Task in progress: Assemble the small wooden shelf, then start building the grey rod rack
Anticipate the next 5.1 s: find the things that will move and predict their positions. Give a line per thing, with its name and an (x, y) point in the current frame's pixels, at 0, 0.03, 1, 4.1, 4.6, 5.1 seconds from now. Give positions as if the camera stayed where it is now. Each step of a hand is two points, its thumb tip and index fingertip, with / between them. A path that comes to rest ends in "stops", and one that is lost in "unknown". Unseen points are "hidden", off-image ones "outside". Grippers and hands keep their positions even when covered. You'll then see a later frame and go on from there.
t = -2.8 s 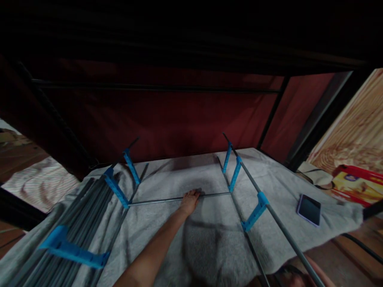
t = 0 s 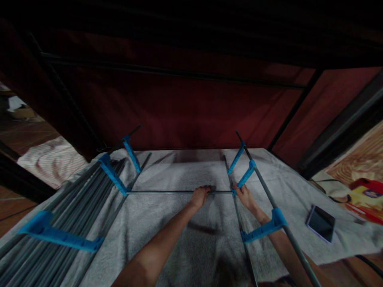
right hand: (237, 188)/(235, 187) (237, 188)/(235, 187) (234, 189)/(233, 187) (252, 188)/(246, 183) unknown

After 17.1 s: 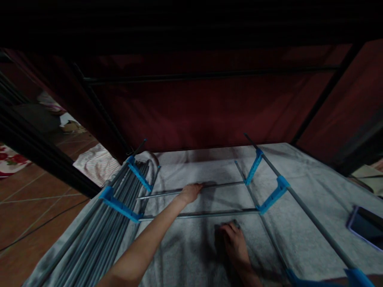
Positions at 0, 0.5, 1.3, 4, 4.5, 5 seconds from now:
grey metal rod: (193, 189) (195, 200) (195, 205) (192, 196) (192, 195) (192, 192)
rack side frame of grey rods with blue brackets: (272, 199) (272, 199) (272, 199) (281, 208) stops
left hand: (199, 192)/(203, 188) (197, 204)/(202, 198) (201, 209)/(204, 204) (203, 197)/(205, 194) (203, 197)/(206, 194) (204, 194)/(205, 192)
right hand: (228, 235)/(220, 231) (216, 224)/(210, 215) (210, 232)/(206, 226) (250, 196)/(252, 188) stops

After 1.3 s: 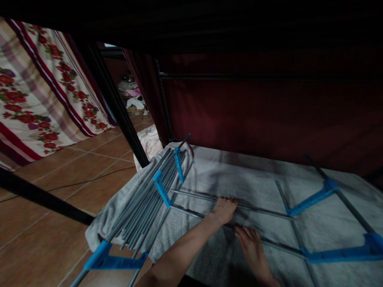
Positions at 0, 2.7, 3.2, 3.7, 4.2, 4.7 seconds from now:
grey metal rod: (227, 204) (223, 194) (224, 194) (224, 191) (226, 194) (230, 197)
left hand: (233, 210)/(237, 207) (234, 200)/(237, 197) (235, 200)/(237, 198) (236, 197)/(237, 196) (235, 199)/(236, 197) (215, 195)/(218, 189)
right hand: (238, 237)/(233, 229) (291, 220)/(294, 212) (291, 220)/(294, 212) (291, 220)/(293, 212) (286, 218)/(295, 212) (290, 221)/(303, 216)

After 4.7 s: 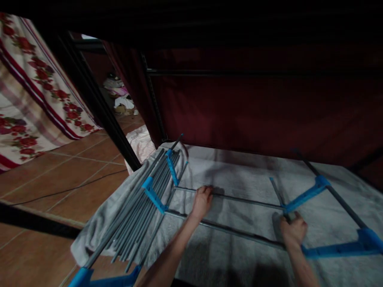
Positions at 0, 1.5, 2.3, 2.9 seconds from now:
rack side frame of grey rods with blue brackets: (335, 250) (300, 204) stops
left hand: (211, 196)/(214, 190) (176, 190)/(174, 185) stops
right hand: (285, 216)/(297, 210) (220, 198)/(209, 192) stops

